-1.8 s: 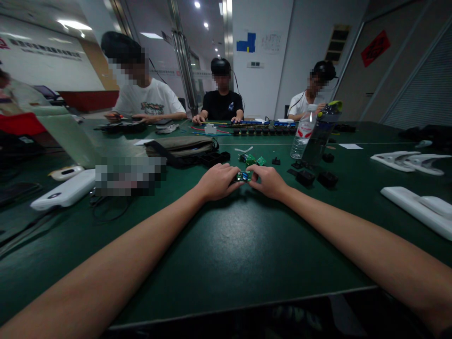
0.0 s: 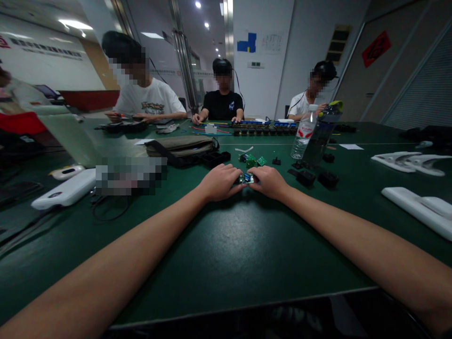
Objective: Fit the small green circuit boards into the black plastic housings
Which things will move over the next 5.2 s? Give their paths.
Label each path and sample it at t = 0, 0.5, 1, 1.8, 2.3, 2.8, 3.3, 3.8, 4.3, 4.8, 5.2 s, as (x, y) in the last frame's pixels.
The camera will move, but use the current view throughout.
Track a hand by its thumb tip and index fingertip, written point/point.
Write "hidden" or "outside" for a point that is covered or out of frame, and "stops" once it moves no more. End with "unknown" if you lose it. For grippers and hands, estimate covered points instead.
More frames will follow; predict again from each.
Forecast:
left hand: (246, 186)/(240, 180) (246, 186)/(239, 180) (245, 186)/(239, 180) (245, 186)/(239, 180) (245, 186)/(239, 180) (245, 186)/(239, 180) (245, 185)/(238, 179) (235, 182)/(229, 165) (233, 181)/(228, 173) stops
right hand: (249, 183)/(246, 178) (248, 183)/(246, 178) (249, 184)/(246, 179) (249, 184)/(247, 179) (248, 184)/(247, 180) (249, 184)/(245, 178) (247, 184)/(240, 175) (248, 183)/(246, 175) (253, 183)/(248, 174) (267, 175)/(262, 173) (264, 171)/(258, 171)

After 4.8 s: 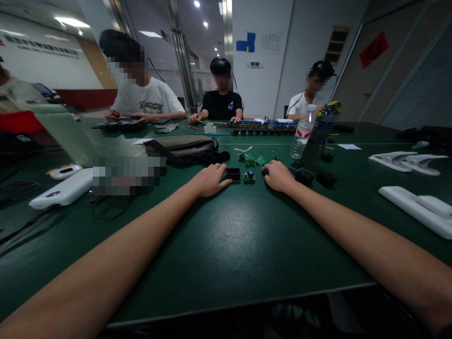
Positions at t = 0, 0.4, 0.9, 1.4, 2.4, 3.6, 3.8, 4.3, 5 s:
black plastic housing: (233, 174) (233, 175) (233, 175) (241, 176) (240, 172) stops
small green circuit board: (265, 171) (260, 170) (250, 169) stops
left hand: (232, 181)/(227, 174) (231, 181)/(226, 173) (238, 180)/(236, 165) (243, 183)/(244, 170) (241, 178)/(238, 168) stops
right hand: (266, 175)/(261, 173) (263, 171)/(257, 171) (255, 167)/(248, 165) (249, 173)/(243, 169) (248, 179)/(245, 168) stops

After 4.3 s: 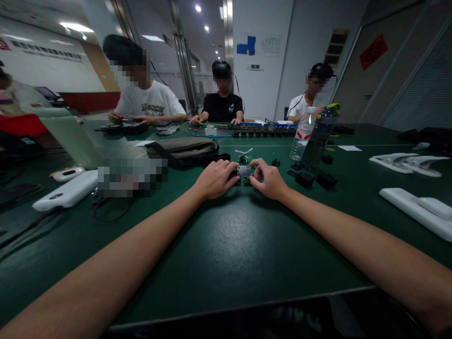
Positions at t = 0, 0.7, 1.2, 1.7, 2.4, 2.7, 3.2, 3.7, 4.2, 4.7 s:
right hand: (250, 179)/(248, 168) (251, 179)/(248, 169) (250, 179)/(248, 169) (250, 180)/(246, 170) (247, 183)/(242, 177) (249, 176)/(247, 182) (249, 176)/(248, 180) (251, 172)/(252, 179) (248, 178)/(246, 167) (247, 180)/(245, 171)

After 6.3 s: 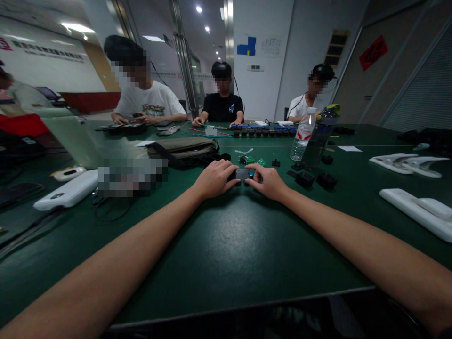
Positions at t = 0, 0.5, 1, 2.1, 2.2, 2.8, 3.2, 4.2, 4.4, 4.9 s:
left hand: (239, 181)/(238, 171) (240, 180)/(238, 172) (241, 181)/(238, 173) (241, 182)/(236, 174) (241, 182)/(236, 175) (242, 184)/(237, 176) (243, 185)/(237, 176) (240, 184)/(237, 181) (244, 185)/(238, 184) (240, 180)/(236, 180)
right hand: (247, 182)/(244, 170) (247, 182)/(244, 171) (246, 183)/(243, 173) (245, 184)/(243, 173) (245, 184)/(243, 173) (244, 185)/(243, 176) (244, 186)/(244, 176) (249, 187)/(246, 181) stops

